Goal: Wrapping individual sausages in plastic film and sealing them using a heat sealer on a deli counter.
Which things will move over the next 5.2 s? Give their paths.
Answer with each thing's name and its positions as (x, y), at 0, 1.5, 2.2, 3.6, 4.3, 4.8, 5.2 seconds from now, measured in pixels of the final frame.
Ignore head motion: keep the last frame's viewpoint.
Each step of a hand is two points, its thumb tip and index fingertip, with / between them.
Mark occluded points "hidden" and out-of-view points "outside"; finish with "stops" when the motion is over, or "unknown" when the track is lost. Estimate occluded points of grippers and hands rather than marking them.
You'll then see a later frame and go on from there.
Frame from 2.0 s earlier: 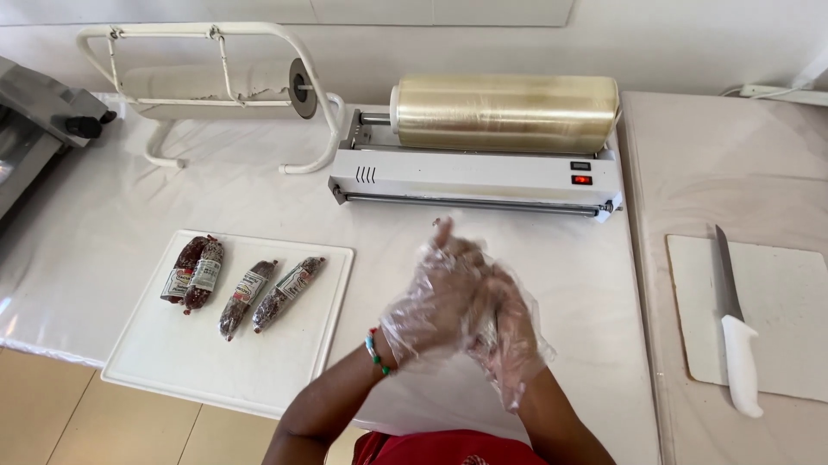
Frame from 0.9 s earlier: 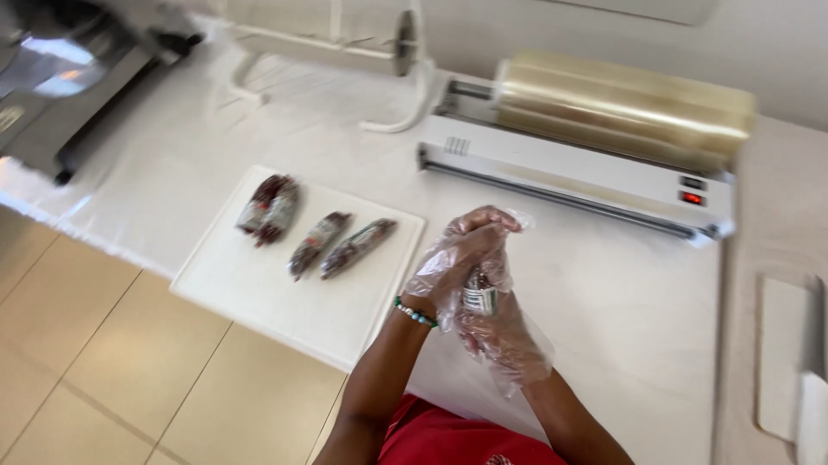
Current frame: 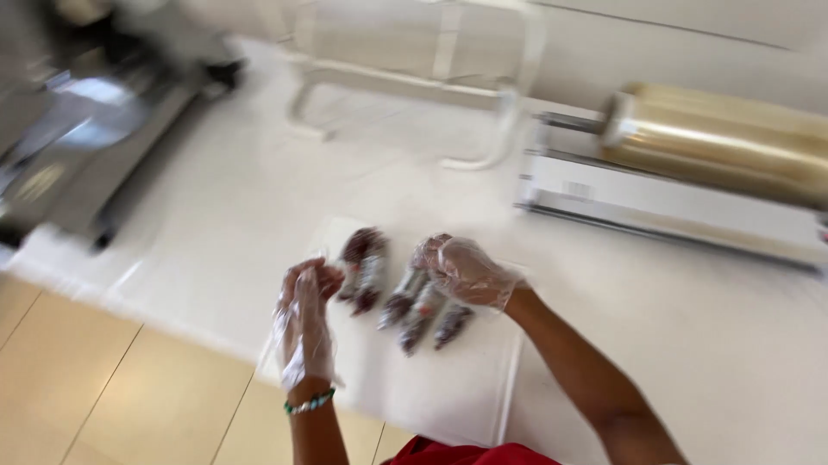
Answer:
speckled salami with white label: (370, 275) (370, 275) (370, 275) (375, 256) (681, 326) (696, 304) (732, 313)
clear plastic film sheet: hidden (670, 253) (677, 295) (661, 308) (661, 308) (661, 308) (693, 314)
left hand: (311, 272)/(326, 261) (604, 233)/(608, 236) (583, 302)/(588, 310) (388, 272)/(373, 254) (652, 340)/(654, 301) (655, 307)/(660, 292) (580, 325)/(584, 328)
right hand: (436, 273)/(425, 268) (756, 270)/(759, 263) (785, 355)/(764, 353) (707, 403)/(695, 368) (701, 337)/(693, 318) (716, 317)/(708, 296) (825, 434)/(810, 401)

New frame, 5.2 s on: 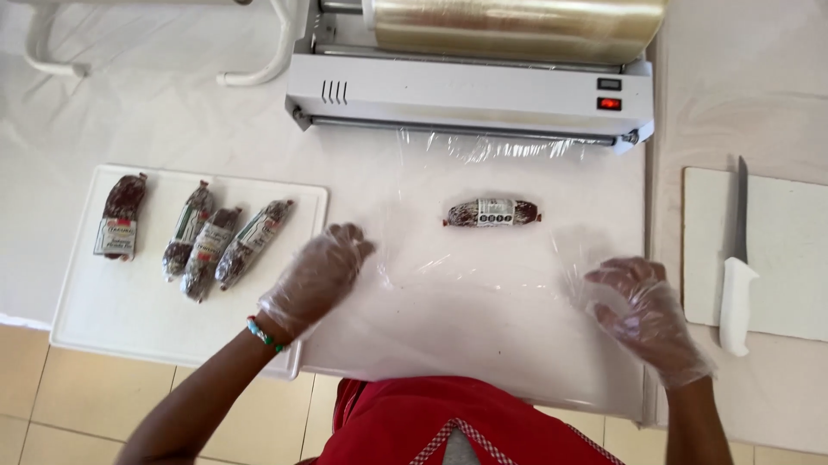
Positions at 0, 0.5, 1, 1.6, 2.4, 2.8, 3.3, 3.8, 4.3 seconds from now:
speckled salami with white label: (493, 213) (493, 213) (493, 213) (493, 213) (493, 213) (495, 206) (492, 190) (476, 185) (501, 132)
clear plastic film sheet: (481, 213) (490, 201) (483, 187) (495, 175) (495, 182) (487, 180) (488, 169) (477, 166) (468, 138)
left hand: (358, 248)/(374, 248) (379, 234)/(379, 231) (381, 218)/(383, 212) (369, 186)/(376, 188) (386, 206)/(394, 192) (483, 236)/(494, 221) (465, 198)/(469, 191) (476, 182)/(483, 180) (447, 254)/(473, 250)
right hand: (593, 306)/(587, 278) (615, 254)/(610, 253) (489, 254)/(505, 220) (600, 205)/(605, 196) (628, 206)/(647, 195) (514, 277)/(500, 232) (495, 207)/(496, 187) (486, 211)/(488, 203) (506, 165)/(499, 147)

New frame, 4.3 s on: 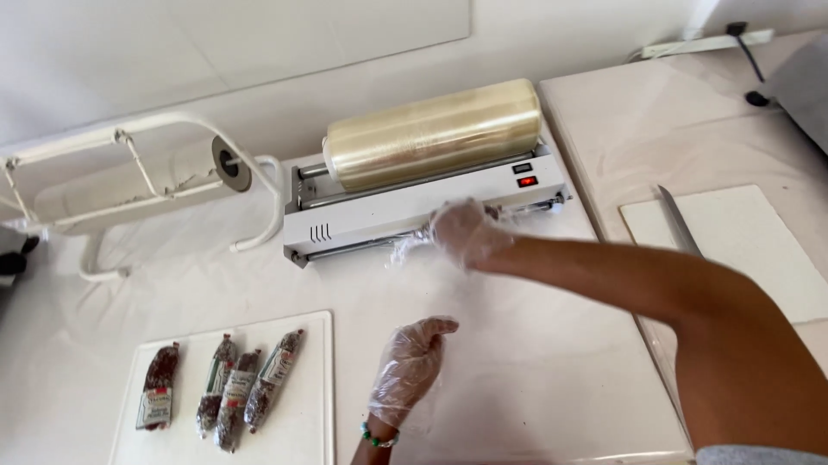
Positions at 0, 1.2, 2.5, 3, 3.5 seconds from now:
speckled salami with white label: (455, 225) (429, 248) (499, 300) (498, 341) (496, 378)
clear plastic film sheet: (433, 236) (425, 241) (497, 296) (497, 333) (497, 366)
left hand: (435, 336)/(456, 326) (464, 263)/(401, 214) (493, 286)/(503, 285) (432, 321)/(493, 338) (463, 328)/(471, 306)
right hand: (468, 249)/(458, 236) (412, 260)/(421, 225) (461, 315)/(497, 249) unknown

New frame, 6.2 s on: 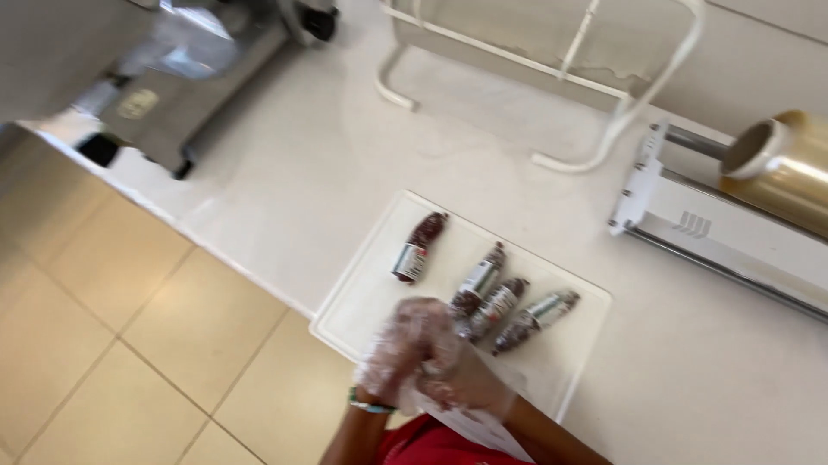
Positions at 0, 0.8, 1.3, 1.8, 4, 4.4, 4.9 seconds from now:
speckled salami with white label: (437, 346) (444, 266) stops
dark red salami with loose label: (419, 247) (419, 247) (419, 247) (419, 247) (442, 217) (760, 432) (764, 413)
clear plastic film sheet: hidden hidden hidden (763, 301) (776, 403) stops
left hand: (429, 317)/(432, 309) (428, 290)/(439, 272) (670, 281)/(665, 253) (667, 275)/(651, 270) (456, 243)/(429, 218) outside/(787, 411) (796, 401)/(770, 368)
right hand: (413, 364)/(408, 323) (560, 276)/(541, 258) outside outside unknown

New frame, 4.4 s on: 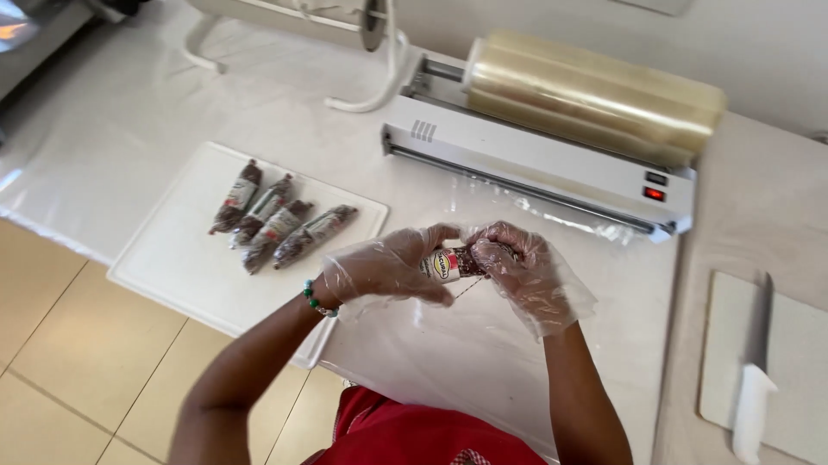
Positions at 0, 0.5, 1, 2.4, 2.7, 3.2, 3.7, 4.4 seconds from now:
dark red salami with loose label: (453, 264) (513, 275) (517, 265) stops
clear plastic film sheet: (498, 265) (498, 265) (498, 265) (521, 278) (525, 264) (523, 257) (541, 236) (522, 233)
left hand: (449, 301)/(464, 240) (515, 251)/(516, 237) (498, 257)/(507, 241) (413, 300)/(399, 301) (415, 300)/(408, 305) (411, 298)/(403, 306) (442, 196)/(439, 196) (440, 180)/(443, 187)
right hand: (468, 232)/(467, 220) (550, 269)/(547, 256) (537, 276)/(546, 255) (583, 375)/(587, 374) (578, 368)/(595, 356) (594, 345)/(595, 339) (620, 280)/(644, 273) (605, 254)/(611, 262)

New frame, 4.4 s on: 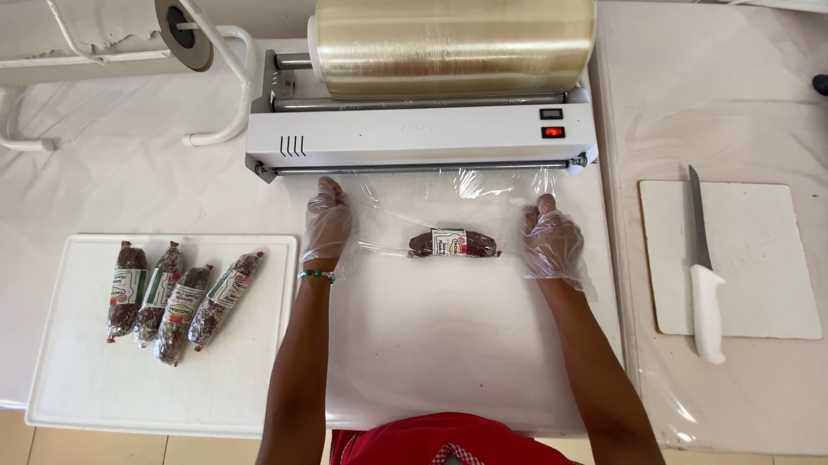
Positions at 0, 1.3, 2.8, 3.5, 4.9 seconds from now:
dark red salami with loose label: (453, 243) (445, 232) (439, 222) (452, 113) (428, 253)
clear plastic film sheet: (440, 213) (450, 205) (454, 199) (432, 116) (389, 211)
left hand: (336, 188)/(344, 192) (448, 241)/(443, 224) (416, 207)/(432, 205) (393, 272)/(416, 230) (377, 153)/(384, 162)
right hand: (526, 207)/(535, 212) (440, 237)/(445, 227) (457, 218)/(468, 218) (466, 114)/(460, 111) (391, 280)/(410, 270)

